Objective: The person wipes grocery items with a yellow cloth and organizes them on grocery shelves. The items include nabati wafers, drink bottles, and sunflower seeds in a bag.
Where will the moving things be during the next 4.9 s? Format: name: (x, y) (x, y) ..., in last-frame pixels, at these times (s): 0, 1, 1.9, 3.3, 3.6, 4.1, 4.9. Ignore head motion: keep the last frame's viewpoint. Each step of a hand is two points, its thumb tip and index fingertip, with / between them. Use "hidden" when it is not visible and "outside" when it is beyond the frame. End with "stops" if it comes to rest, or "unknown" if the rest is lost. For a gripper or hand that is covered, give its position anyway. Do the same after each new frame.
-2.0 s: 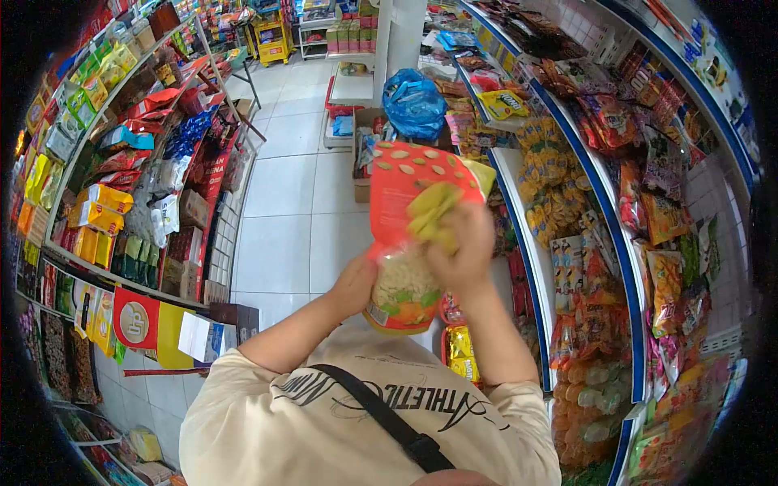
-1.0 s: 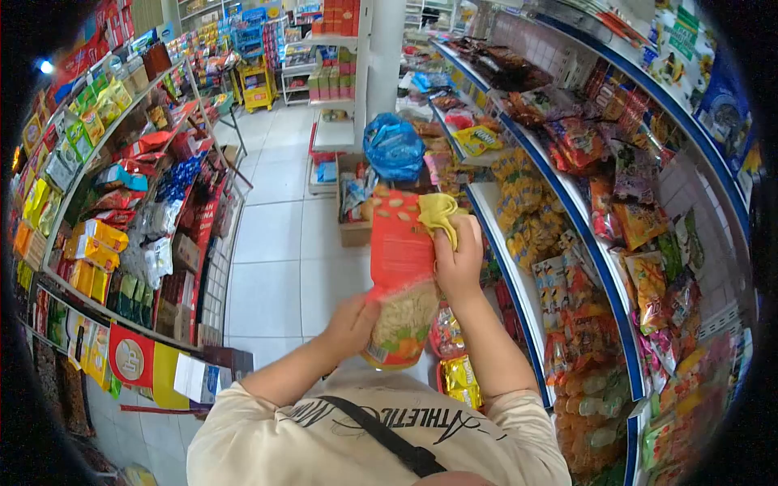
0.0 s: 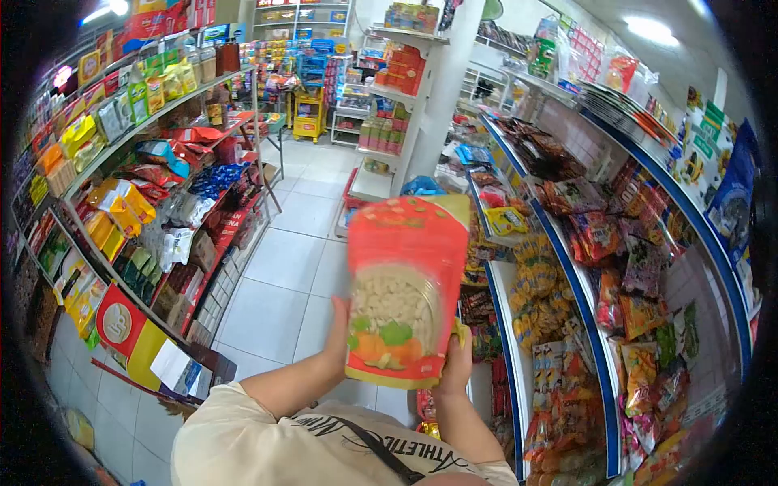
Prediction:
yellow cloth: (459, 330) (429, 313) (391, 349) hidden (426, 354) (399, 337) (398, 336)
red pumpkin seed bag: (405, 292) (399, 331) (397, 309) (453, 356) (489, 357) hidden hidden
left hand: (349, 294)/(386, 294) (396, 326)/(416, 322) (398, 327)/(420, 317) (430, 332)/(435, 314) (438, 361)/(443, 347) (392, 320)/(392, 319) (388, 318)/(389, 316)
right hand: (456, 335)/(446, 321) (425, 332)/(435, 318) (399, 376)/(404, 361) (448, 407)/(478, 370) (483, 408)/(499, 377) unknown

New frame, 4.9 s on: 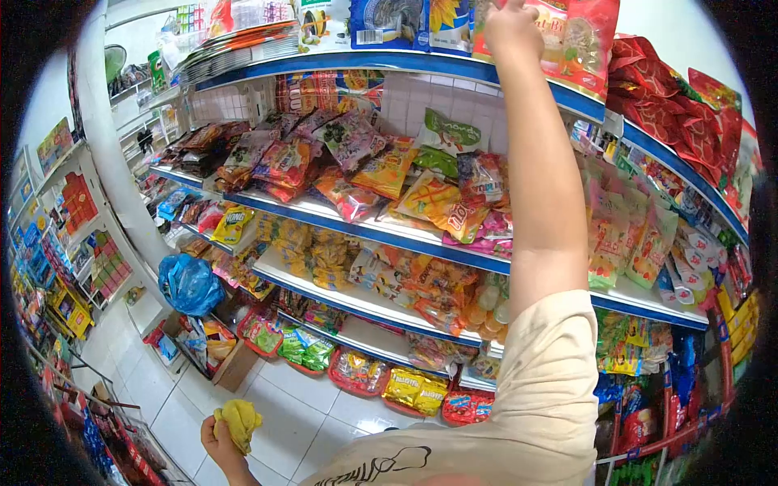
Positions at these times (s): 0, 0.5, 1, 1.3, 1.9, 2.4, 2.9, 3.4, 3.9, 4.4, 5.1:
yellow cloth: (241, 422) (292, 436) (294, 412) (274, 402) hidden hidden hidden hidden (258, 402) (290, 414) (306, 424)
red pumpkin seed bag: (504, 30) (487, 6) (487, 6) (487, 6) hidden hidden hidden hidden hidden hidden hidden
red pumpkin seed bag: (590, 46) (590, 19) outside (553, 83) (228, 393) (180, 419) (176, 414) (245, 416) (283, 418) (305, 414) (325, 420)
left hand: (219, 421)/(220, 418) (292, 441)/(284, 429) (297, 425)/(290, 421) (278, 417)/(270, 411) (235, 441)/(240, 421) (198, 469)/(203, 443) (189, 464)/(198, 435) (248, 457)/(263, 434) (288, 454)/(291, 430) (292, 430)/(299, 417) (316, 428)/(312, 414)
right hand: (493, 2)/outside (574, 24)/(603, 10) (582, 22)/(615, 5) (576, 122)/(635, 128) (256, 404)/(238, 366) (324, 439)/(323, 438) (270, 446)/(261, 442) (273, 417)/(257, 417) (268, 405)/(252, 391) (301, 420)/(283, 420) (316, 428)/(307, 430)

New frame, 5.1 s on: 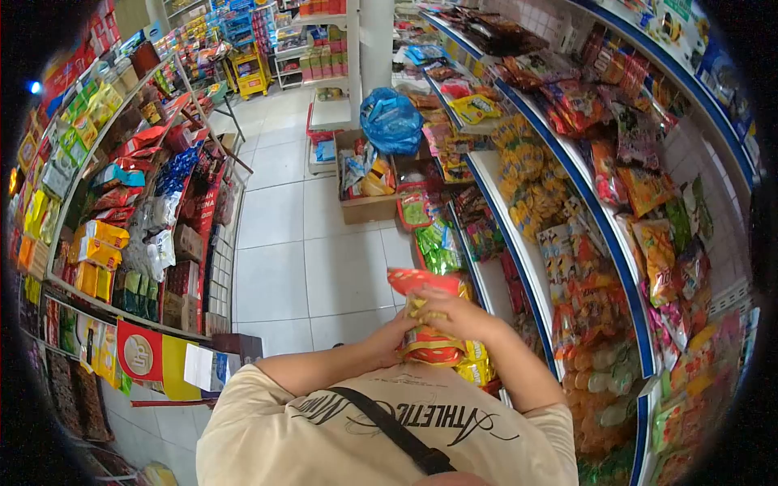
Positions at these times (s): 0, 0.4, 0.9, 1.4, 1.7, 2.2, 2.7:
yellow cloth: (424, 309) (429, 289) (475, 252) (449, 270) (429, 283) (417, 268) (444, 259)
red pumpkin seed bag: (430, 318) (429, 311) (434, 287) (435, 290) (391, 253) (382, 263) (404, 255)
left hand: (427, 320)/(431, 306) (424, 320)/(425, 302) (426, 316)/(423, 282) (396, 313)/(413, 301) (359, 274)/(393, 262) (370, 276)/(402, 265) (375, 276)/(401, 266)
right hand: (428, 320)/(418, 314) (435, 298)/(430, 291) (475, 252)/(473, 245) (474, 253)/(467, 237) (425, 286)/(420, 269) (417, 275)/(419, 257) (439, 288)/(440, 251)

